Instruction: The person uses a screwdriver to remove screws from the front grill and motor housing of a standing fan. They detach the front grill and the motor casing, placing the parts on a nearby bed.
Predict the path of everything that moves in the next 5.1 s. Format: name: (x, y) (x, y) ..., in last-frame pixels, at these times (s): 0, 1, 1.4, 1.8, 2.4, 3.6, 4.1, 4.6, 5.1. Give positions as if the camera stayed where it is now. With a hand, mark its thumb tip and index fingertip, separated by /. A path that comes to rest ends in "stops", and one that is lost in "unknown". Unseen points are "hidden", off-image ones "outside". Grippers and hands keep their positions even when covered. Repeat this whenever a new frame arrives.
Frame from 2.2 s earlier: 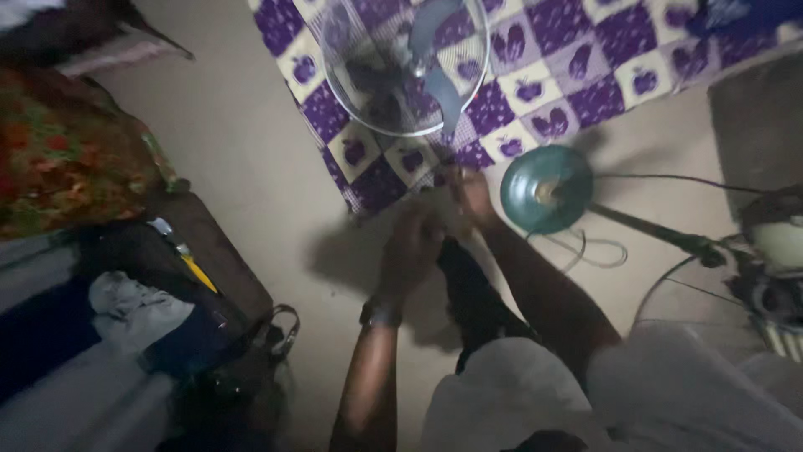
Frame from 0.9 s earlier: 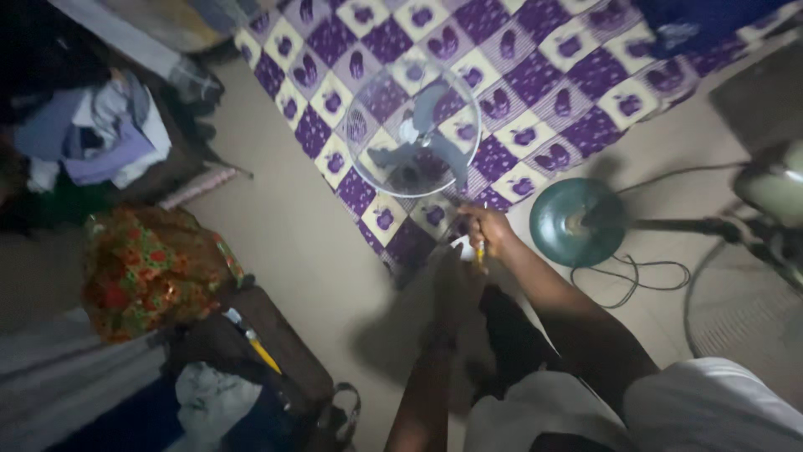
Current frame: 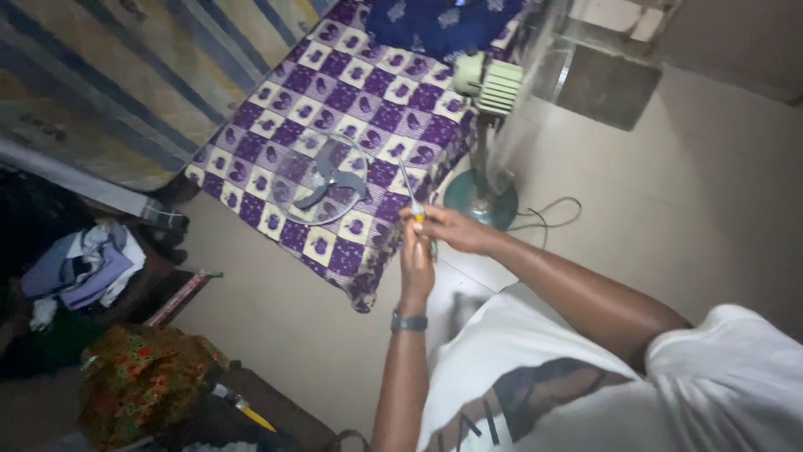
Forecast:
yellow-handled screwdriver: (417, 211) (611, 104) (565, 127) (557, 124) (552, 129) (545, 131) (539, 133) stops
standing fan with wire rear grill and green base: (512, 100) (512, 100) (499, 91) (490, 103) stops
left hand: (418, 232)/(421, 212) (572, 132)/(560, 128) (555, 109)/(532, 76) (509, 111)/(504, 92) (513, 116)/(507, 97) (510, 112)/(503, 97) stops
right hand: (415, 226)/(402, 213) (615, 114)/(602, 118) (579, 132)/(564, 128) (572, 127)/(555, 123) (564, 137)/(550, 132) (555, 136)/(542, 133) (550, 139)/(538, 133) (551, 137)/(538, 132) (546, 133)/(535, 131)

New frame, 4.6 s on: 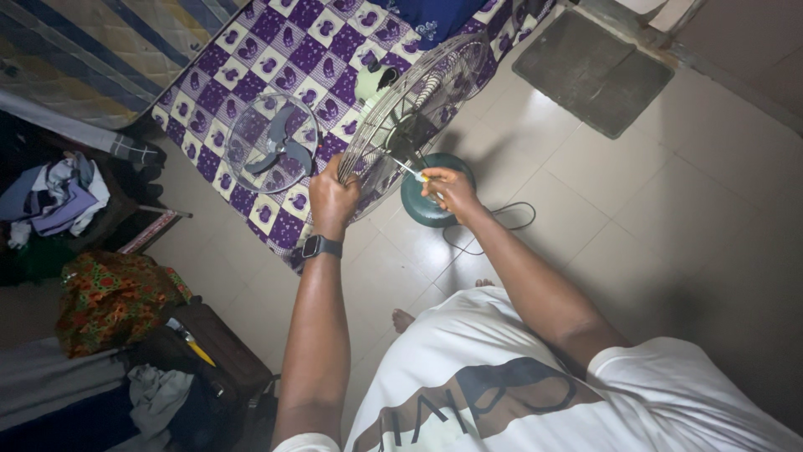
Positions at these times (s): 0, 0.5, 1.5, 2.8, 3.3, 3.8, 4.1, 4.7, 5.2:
right hand: (426, 185)/(422, 174) (427, 177)/(422, 170) (428, 170)/(421, 181) (423, 178)/(425, 172) (425, 179)/(424, 174) (422, 182)/(427, 189) (426, 175)/(425, 179) (430, 175)/(428, 191) (430, 179)/(429, 188)

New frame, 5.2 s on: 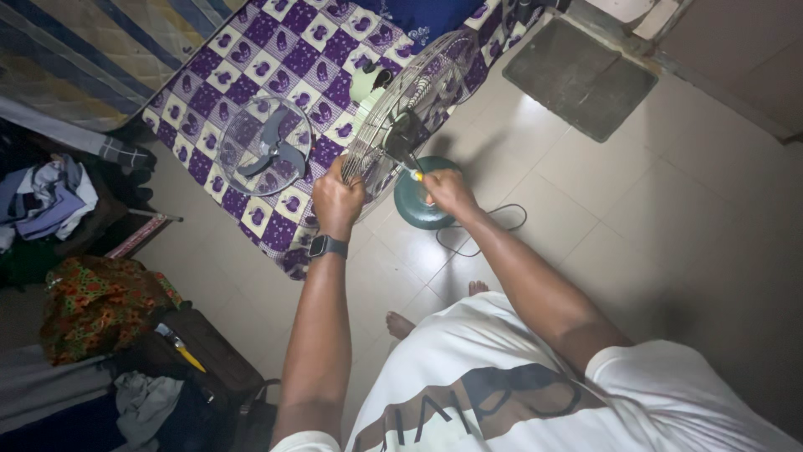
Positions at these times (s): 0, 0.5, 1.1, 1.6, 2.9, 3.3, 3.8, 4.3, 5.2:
right hand: (424, 177)/(424, 187) (426, 179)/(423, 194) (420, 182)/(422, 192) (424, 180)/(421, 184) (424, 184)/(425, 170) (422, 183)/(423, 180) (418, 177)/(419, 172) (416, 176)/(420, 188) (407, 179)/(414, 170)

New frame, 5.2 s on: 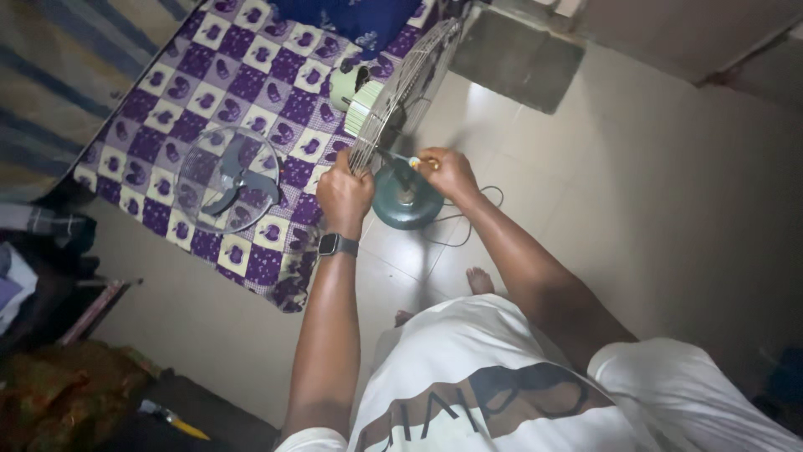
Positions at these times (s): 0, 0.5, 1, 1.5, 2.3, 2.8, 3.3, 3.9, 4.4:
yellow-handled screwdriver: (414, 162) (407, 170) (414, 168) (417, 169) (407, 166) (405, 164) (430, 159) (408, 99) (396, 81)
standing fan with wire rear grill and green base: (391, 110) (387, 107) (390, 121) (391, 119) (386, 125) (387, 121) (387, 123) (391, 115) (379, 121)
left hand: (362, 172)/(352, 154) (353, 169)/(347, 146) (356, 168)/(346, 151) (356, 173)/(338, 161) (375, 196)/(318, 213) (362, 156)/(367, 152) (365, 146)/(368, 145) (358, 147)/(369, 137) (368, 150)/(369, 145)
right hand: (418, 166)/(421, 157) (411, 181)/(414, 174) (417, 170)/(421, 184) (418, 163)/(417, 176) (412, 171)/(414, 167) (410, 170)/(411, 163) (436, 166)/(434, 156) (409, 108)/(405, 84) (405, 91)/(404, 69)

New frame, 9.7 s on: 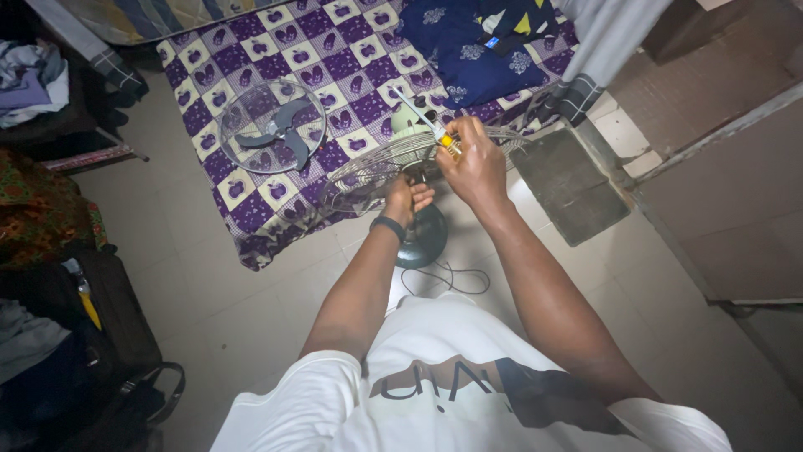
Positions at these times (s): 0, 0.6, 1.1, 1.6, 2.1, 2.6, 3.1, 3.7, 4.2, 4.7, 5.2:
yellow-handled screwdriver: (440, 133) (440, 155) (340, 217) (227, 239) (200, 212) (246, 176) (292, 165) (284, 192) (237, 228) (269, 287) (401, 283)
standing fan with wire rear grill and green base: (415, 156) (423, 159) (426, 169) stops
small metal screw: hidden (375, 223) (300, 244) (227, 249) hidden hidden hidden hidden hidden hidden hidden
left hand: (404, 176)/(415, 181) (367, 221)/(377, 224) (291, 242)/(307, 243) (218, 247)/(239, 252) (184, 228)/(198, 228) (185, 169)/(196, 168) (233, 159)/(242, 161) (217, 196)/(230, 197) (167, 261)/(187, 250) (212, 310)/(235, 299) (310, 303)/(327, 291)
right hand: (442, 148)/(452, 130) (434, 168)/(444, 150) (339, 236)/(342, 219) (213, 253)/(219, 253) (184, 223)/(192, 230) (238, 180)/(237, 183) (283, 167)/(292, 177) (275, 191)/(279, 195) (222, 240)/(234, 228) (254, 298)/(262, 295) (389, 298)/(397, 284)

